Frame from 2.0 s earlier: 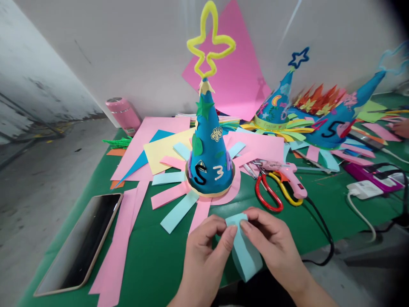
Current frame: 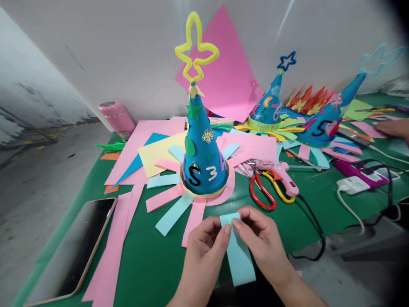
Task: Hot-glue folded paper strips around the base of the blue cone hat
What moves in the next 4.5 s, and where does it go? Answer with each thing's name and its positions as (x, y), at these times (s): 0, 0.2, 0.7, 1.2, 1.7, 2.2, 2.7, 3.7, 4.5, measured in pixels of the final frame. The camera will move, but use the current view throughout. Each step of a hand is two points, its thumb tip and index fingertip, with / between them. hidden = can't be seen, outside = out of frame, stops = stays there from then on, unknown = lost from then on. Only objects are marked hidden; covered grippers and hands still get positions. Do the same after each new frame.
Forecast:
light blue folded paper strip: (238, 250) (233, 243) (231, 239) (231, 220) (233, 218) (236, 256) (225, 244) (223, 269) (209, 228)
pink hot glue gun: (282, 173) (282, 173) (282, 173) (282, 173) (282, 173) (282, 173) (282, 173) (301, 168) hidden
left hand: (232, 225)/(231, 237) (232, 223)/(230, 234) (240, 227)/(239, 236) (236, 232)/(238, 246) (230, 237)/(234, 261) (233, 243)/(232, 230) (225, 227)/(223, 244) (222, 266)/(224, 283) (204, 229)/(211, 235)
right hand: (234, 220)/(236, 230) (234, 219)/(236, 228) (233, 210)/(235, 219) (242, 192)/(244, 201) (244, 190)/(246, 197) (235, 221)/(238, 233) (239, 223)/(236, 209) (298, 176)/(295, 176) unknown

